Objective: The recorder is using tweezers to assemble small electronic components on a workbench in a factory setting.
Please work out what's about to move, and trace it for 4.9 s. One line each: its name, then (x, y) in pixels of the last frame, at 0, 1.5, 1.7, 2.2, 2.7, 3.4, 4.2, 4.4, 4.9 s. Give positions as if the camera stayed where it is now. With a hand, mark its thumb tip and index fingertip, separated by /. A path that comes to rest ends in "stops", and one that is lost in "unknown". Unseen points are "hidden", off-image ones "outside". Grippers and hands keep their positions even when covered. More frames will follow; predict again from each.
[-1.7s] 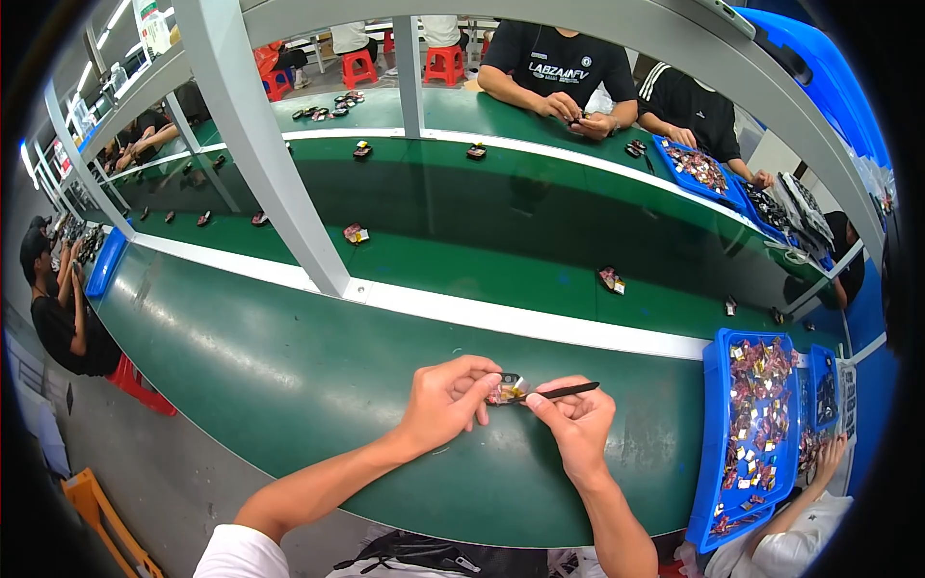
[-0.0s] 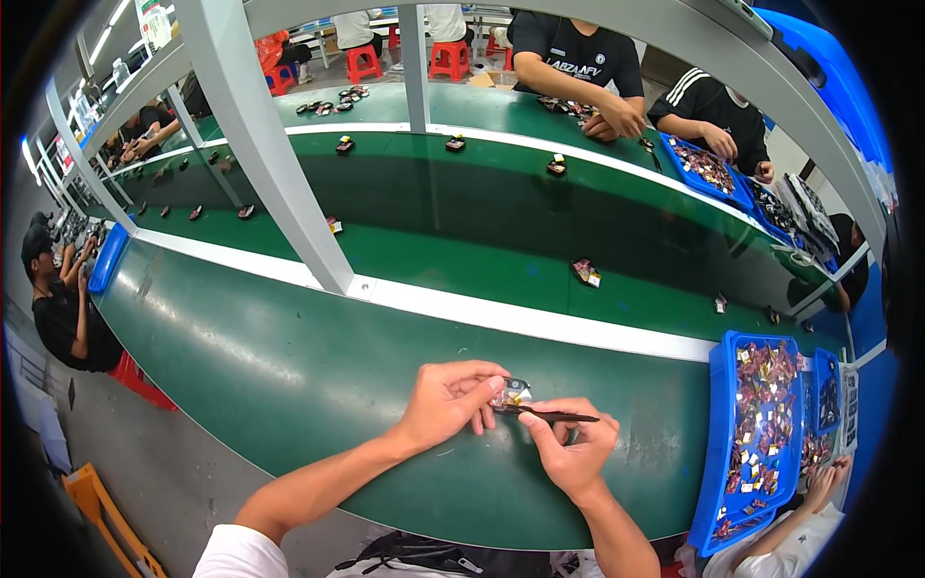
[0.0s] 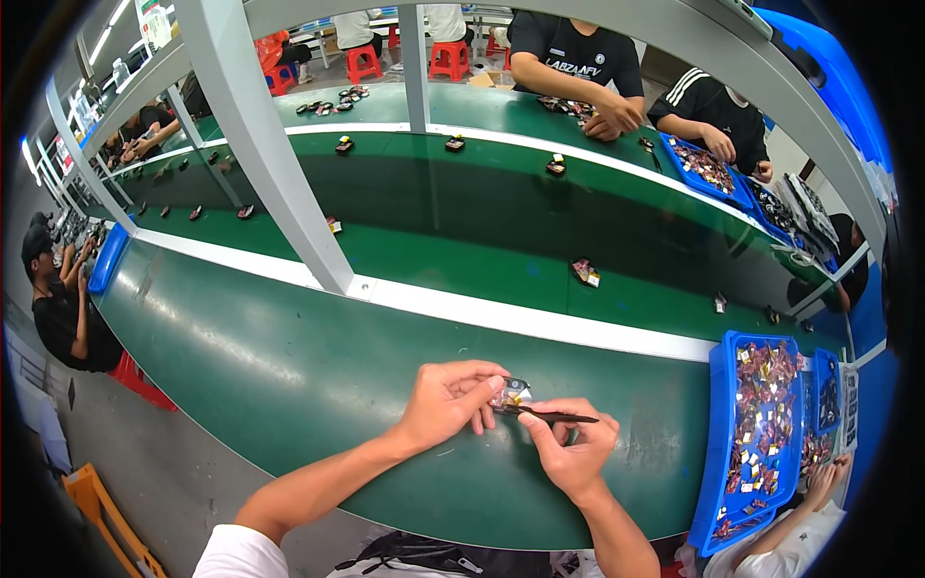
black tweezers: (552, 415) (544, 432) (559, 407) (538, 404) (553, 399) (579, 394) (576, 398) (580, 393) (585, 390)
small black electronic module: (510, 394) (529, 399) (494, 294) (420, 235) stops
small black electronic module: (585, 272) (585, 272) (585, 272) (585, 272) (537, 308) (491, 393) (531, 388) (537, 388) (575, 380)
left hand: (498, 382)/(507, 377) (500, 378)/(501, 369) (471, 285)/(470, 281) (523, 235)/(515, 229) (518, 273)/(508, 274) (509, 368)/(508, 363) (517, 386)/(516, 375) (521, 387)/(520, 376) (531, 391)/(532, 381)
right hand: (527, 411)/(537, 405) (521, 416)/(524, 415) (540, 399)/(549, 397) (530, 399)/(536, 398) (536, 399)/(545, 395) (553, 397)/(566, 390) (545, 404)/(555, 398) (552, 398)/(560, 391) (559, 395)/(566, 388)

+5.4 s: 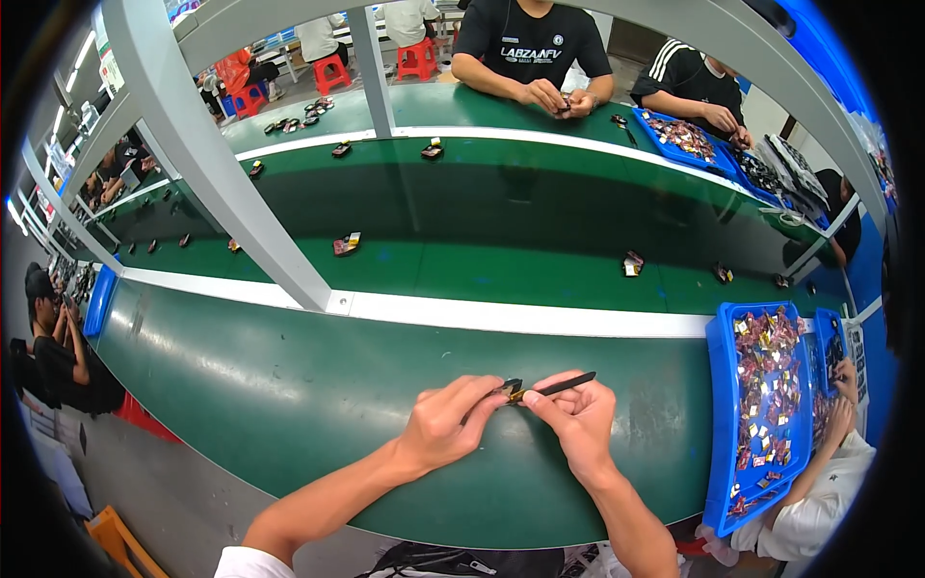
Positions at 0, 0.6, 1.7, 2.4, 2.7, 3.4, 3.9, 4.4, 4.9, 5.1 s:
black tweezers: (559, 386) (565, 384) (586, 388) (589, 399) (594, 395) (594, 406) (558, 412) (560, 384) (576, 383) (566, 375)
small black electronic module: (513, 390) (520, 390) (536, 385) (546, 382) (549, 383) (554, 383) (534, 379) (456, 260) (430, 238) (420, 243)
left hand: (497, 392)/(498, 381) (505, 396)/(503, 383) (516, 379)/(520, 369) (530, 376)/(534, 366) (533, 377)/(537, 367) (545, 381)/(546, 369) (524, 380)/(519, 369) (446, 253)/(443, 250) (417, 228)/(416, 229) (413, 222)/(396, 208)
right hand: (531, 396)/(538, 387) (534, 394)/(541, 386) (556, 393)/(565, 386) (561, 398)/(572, 396) (565, 396)/(575, 390) (567, 403)/(575, 400) (550, 409)/(553, 406) (552, 389)/(565, 387) (561, 381)/(573, 378) (557, 377)/(566, 372)

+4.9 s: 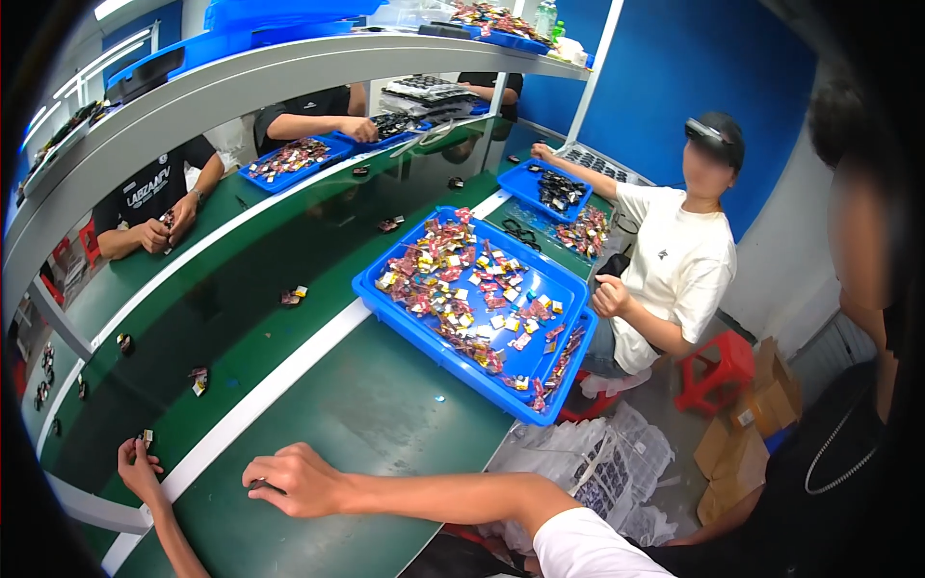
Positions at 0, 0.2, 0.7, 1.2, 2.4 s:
black tweezers: (264, 486) (255, 484) (268, 479) (266, 477) (281, 459)
small black electronic module: (199, 380) (199, 380) (199, 380) (183, 400) (201, 493)
left hand: (133, 439)/(135, 439) (123, 441)/(108, 438) (183, 375)/(183, 367) (184, 392)/(180, 386) (221, 478)/(226, 478)
right hand: (254, 493)/(256, 485) (252, 491)/(252, 483) (263, 483)/(262, 478) (256, 483)/(255, 474) (278, 472)/(276, 464)

